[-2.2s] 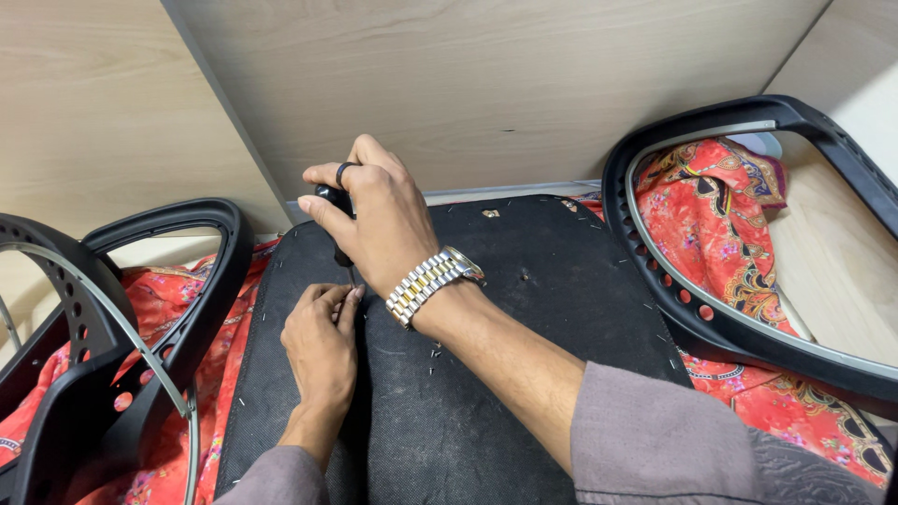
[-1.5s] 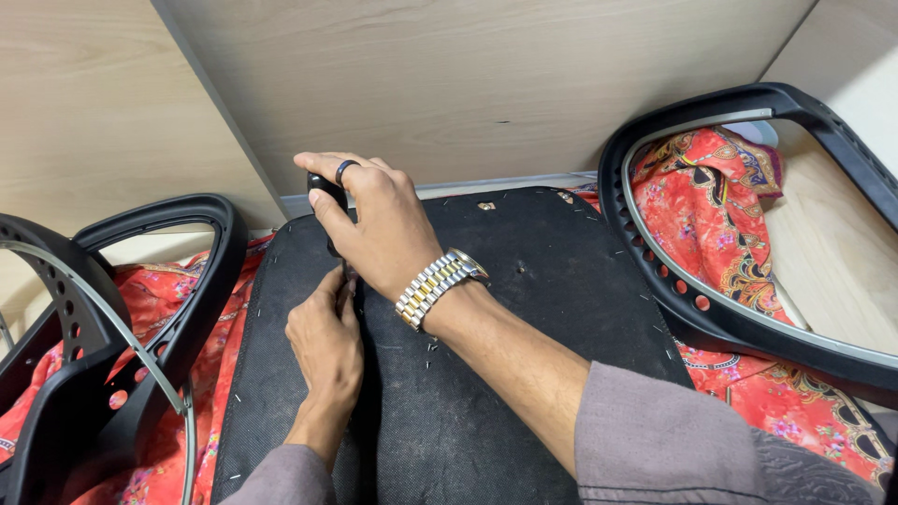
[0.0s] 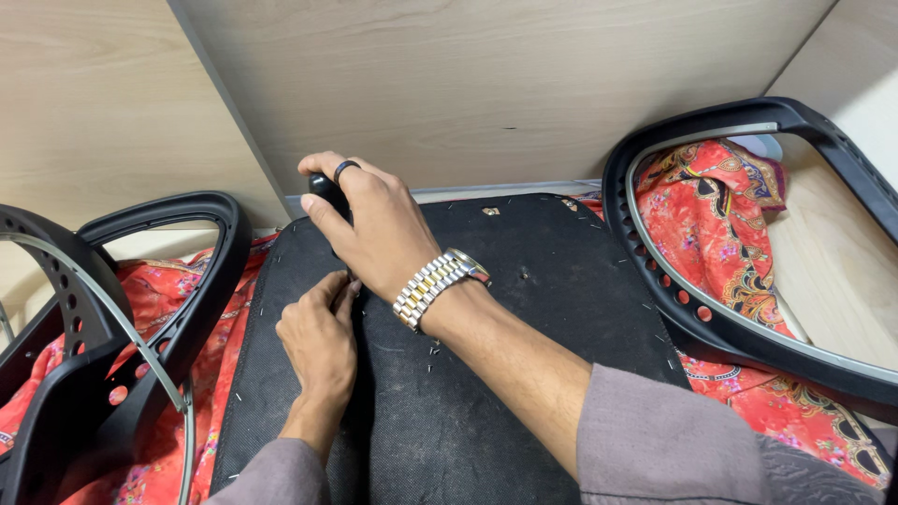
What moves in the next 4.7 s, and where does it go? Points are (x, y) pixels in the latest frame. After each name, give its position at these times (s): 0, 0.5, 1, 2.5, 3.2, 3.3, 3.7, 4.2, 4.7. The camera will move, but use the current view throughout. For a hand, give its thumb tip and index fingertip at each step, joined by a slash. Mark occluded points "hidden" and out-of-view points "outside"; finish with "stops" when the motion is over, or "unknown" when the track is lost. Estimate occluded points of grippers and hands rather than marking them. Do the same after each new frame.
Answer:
black-handled screwdriver: (335, 224) (336, 228) (345, 224) (329, 244) (327, 252) (327, 250) (317, 252) (310, 246) (314, 233)
left hand: (354, 283)/(345, 275) (354, 284)/(344, 276) (356, 285)/(344, 275) (338, 299)/(337, 292) (339, 290)/(337, 288) (340, 293)/(337, 288) (341, 297)/(333, 290) (350, 292)/(345, 281) (352, 285)/(345, 278)
right hand: (306, 197)/(306, 166) (311, 183)/(302, 177) (307, 172)/(335, 197) (305, 222)/(334, 200) (301, 229)/(327, 218) (297, 224)/(326, 208) (288, 254)/(313, 237) (311, 185)/(303, 221) (295, 176)/(292, 209)

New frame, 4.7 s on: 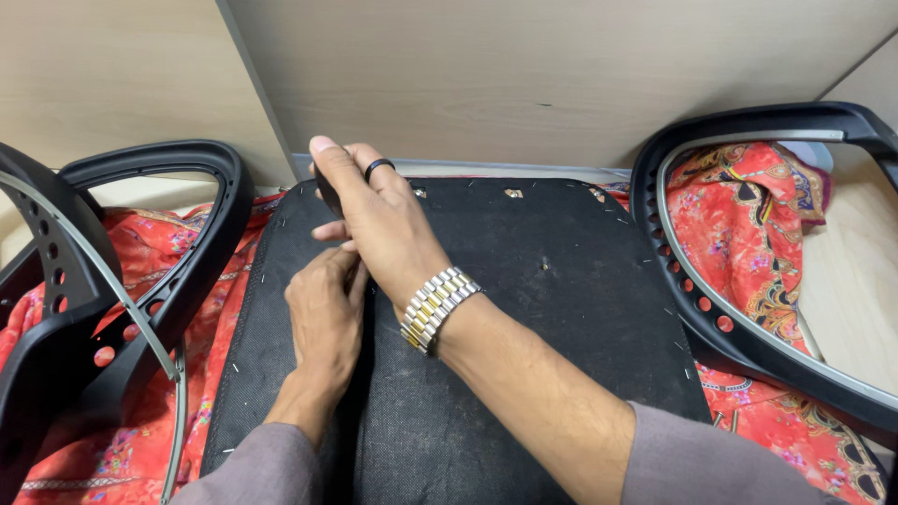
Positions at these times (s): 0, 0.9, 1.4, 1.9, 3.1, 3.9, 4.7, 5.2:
black-handled screwdriver: (338, 206) (349, 192) (360, 209) (358, 213) (365, 225) (370, 227) (385, 230) (376, 234)
right hand: (325, 138)/(314, 174) (325, 176)/(338, 137) (317, 175)/(330, 157) (318, 185)/(310, 145) (340, 194)/(339, 157) (343, 209)/(342, 167) (352, 184)/(383, 197) (349, 223)/(361, 196)

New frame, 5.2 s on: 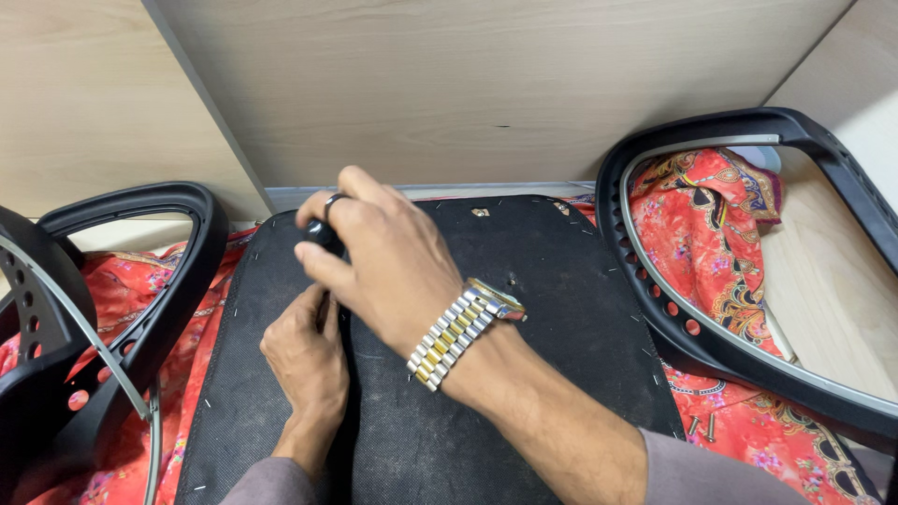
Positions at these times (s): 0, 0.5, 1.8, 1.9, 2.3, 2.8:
black-handled screwdriver: (326, 258) (315, 277) stops
left hand: (334, 296)/(326, 292) (333, 302)/(326, 311) (333, 307)/(330, 306) (329, 308)/(328, 310) (337, 303)/(330, 308) (330, 295)/(325, 302)
right hand: (297, 249)/(310, 224) (284, 251)/(306, 238) (282, 257)/(312, 247) (292, 250)/(325, 255) (296, 264)/(314, 242) (288, 246)/(327, 241)

